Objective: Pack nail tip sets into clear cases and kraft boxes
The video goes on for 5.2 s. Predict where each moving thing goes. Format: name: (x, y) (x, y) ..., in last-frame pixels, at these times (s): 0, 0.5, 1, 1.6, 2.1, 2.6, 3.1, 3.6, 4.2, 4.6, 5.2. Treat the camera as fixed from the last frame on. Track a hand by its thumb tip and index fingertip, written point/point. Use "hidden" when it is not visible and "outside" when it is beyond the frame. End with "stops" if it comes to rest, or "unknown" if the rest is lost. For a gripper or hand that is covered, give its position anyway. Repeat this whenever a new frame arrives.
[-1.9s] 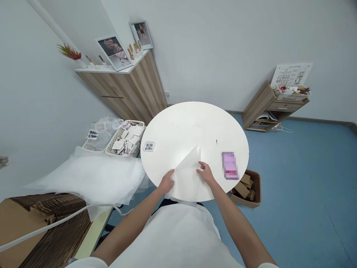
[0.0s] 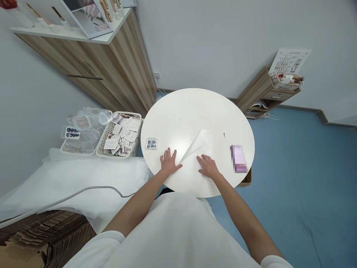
white foam wrapping sheet: (194, 153) (194, 155) (193, 152) (193, 152) (195, 155) (198, 153) (195, 153) (196, 154) (197, 158) (197, 158) (200, 159)
clear case of dark nail tips: (152, 144) (152, 144) (152, 144) (160, 147) (187, 169) (188, 168) (190, 169) (190, 168) (191, 174) (192, 174) (196, 176)
left hand: (181, 165)/(175, 151) (174, 164)/(168, 151) (156, 152)/(144, 142) (165, 153)/(154, 143) (190, 178)/(183, 162) (193, 175)/(184, 162) (188, 178)/(188, 162) (186, 176)/(191, 167) (187, 192)/(192, 171) (188, 180)/(192, 172) (193, 180)/(195, 174)
right hand: (200, 170)/(198, 158) (194, 169)/(188, 154) (191, 165)/(186, 150) (192, 166)/(185, 149) (192, 165)/(186, 150) (201, 163)/(193, 155) (194, 184)/(191, 172) (195, 182)/(192, 180) (198, 179)/(195, 180) (196, 184)/(196, 180) (204, 179)/(201, 179)

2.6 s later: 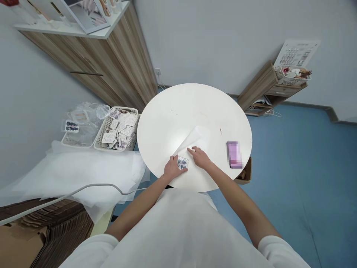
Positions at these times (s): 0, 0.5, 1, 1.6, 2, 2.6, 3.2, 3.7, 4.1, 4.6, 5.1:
white foam wrapping sheet: (192, 149) (189, 148) (191, 149) (190, 153) (191, 153) (194, 154) (195, 158) (191, 159) (193, 160) (193, 159) (192, 156)
clear case of dark nail tips: (182, 163) (184, 164) (184, 164) (185, 169) (186, 169) (190, 171) (190, 172) hidden hidden hidden hidden
left hand: (186, 170)/(179, 157) (182, 173)/(182, 157) (180, 171)/(185, 162) (180, 186)/(186, 166) (181, 175)/(186, 167) (187, 175)/(189, 169) (187, 176)/(190, 170) (185, 162)/(186, 162) (189, 163)/(189, 159) (188, 166)/(189, 164) (187, 167)/(187, 163)
right hand: (195, 159)/(188, 150) (187, 179)/(185, 167) (189, 177)/(187, 175) (191, 174)/(189, 175) (189, 179)/(189, 175) (198, 175)/(195, 174) (193, 181)/(191, 174) unknown

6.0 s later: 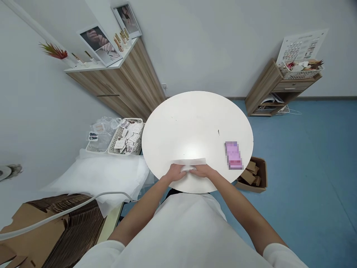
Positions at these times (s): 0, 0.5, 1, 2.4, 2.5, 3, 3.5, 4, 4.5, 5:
white foam wrapping sheet: (189, 164) (187, 155) (189, 154) (189, 160) (189, 159) (189, 160) (181, 160) stops
left hand: (185, 173)/(188, 165) (180, 160)/(180, 158) (185, 167)/(187, 158) (186, 171)/(179, 163) (184, 166)/(175, 161) (183, 163)/(181, 160) (178, 169)/(181, 167) (178, 182)/(183, 175) (179, 173)/(182, 166) (178, 175)/(182, 166)
right hand: (190, 172)/(188, 165) (192, 156)/(193, 153) (199, 162)/(206, 154) (193, 165)/(191, 164) (194, 166)/(190, 164) (195, 169)/(194, 162) (184, 171)/(184, 166) (183, 166)/(185, 166) (184, 171)/(182, 168) (183, 173)/(181, 170)

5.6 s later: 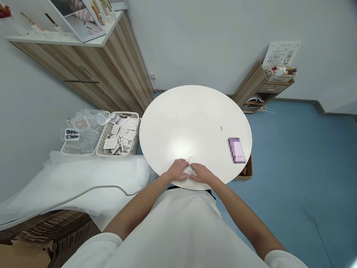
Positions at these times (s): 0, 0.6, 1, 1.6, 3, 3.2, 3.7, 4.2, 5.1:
white foam wrapping sheet: (190, 169) (190, 156) (190, 156) (189, 156) (152, 137) (150, 136) stops
left hand: (186, 175)/(191, 168) (186, 158)/(184, 154) (185, 157)/(183, 155) (185, 156)/(180, 156) (148, 143)/(146, 139) (146, 141)/(143, 136) (148, 146)/(141, 139) (154, 170)/(154, 165) outside/(57, 267)
right hand: (191, 176)/(190, 171) (192, 157)/(196, 151) (194, 157)/(196, 153) (199, 162)/(199, 159) (153, 142)/(155, 136) (150, 141)/(153, 134) (153, 145)/(158, 137) (174, 167)/(174, 163) (100, 235)/(91, 225)

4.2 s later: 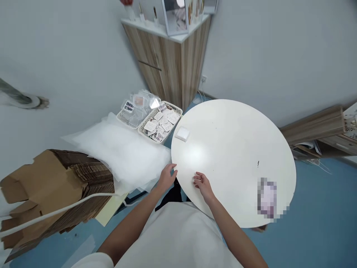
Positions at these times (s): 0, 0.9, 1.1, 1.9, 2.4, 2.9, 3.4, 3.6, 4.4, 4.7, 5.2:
flat kraft box blank: (39, 190) (39, 190) (45, 192) (51, 187) (36, 192) (39, 194) (41, 179) (66, 166) (210, 172) (219, 175) (225, 173)
left hand: (177, 170)/(177, 165) (85, 216)/(84, 207) (64, 216)/(63, 208) (66, 213)/(60, 202) (39, 225)/(49, 210) (33, 230)/(39, 215) (21, 224)/(3, 222) (29, 214)/(7, 212) (186, 172)/(189, 168) (200, 173)/(202, 168) (204, 170)/(206, 162)
right hand: (196, 179)/(196, 174) (119, 203)/(116, 190) (79, 214)/(70, 199) (54, 198)/(61, 185) (33, 216)/(59, 179) (10, 219)/(27, 183) (31, 205)/(21, 180) (73, 192)/(77, 167) (239, 196)/(233, 197) (242, 201)/(237, 194) (243, 199)/(241, 193)

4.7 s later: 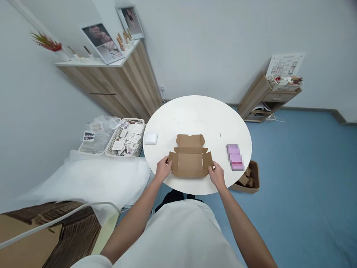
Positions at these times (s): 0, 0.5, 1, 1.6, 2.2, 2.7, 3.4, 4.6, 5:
flat kraft box blank: (190, 158) (194, 152) (195, 152) (195, 153) (195, 155) (193, 154) (188, 156) stops
left hand: (170, 162)/(172, 158) (177, 160)/(177, 153) (187, 175)/(187, 165) (184, 172)/(188, 170) (189, 173)/(191, 152) (189, 171)/(190, 155) (170, 166)/(170, 161) (174, 163)/(174, 166) (177, 163)/(176, 164)
right hand: (210, 167)/(207, 165) (214, 166)/(214, 163) (213, 159)/(214, 153) (208, 154)/(204, 149) (209, 156)/(203, 156) (200, 174)/(196, 154) unknown

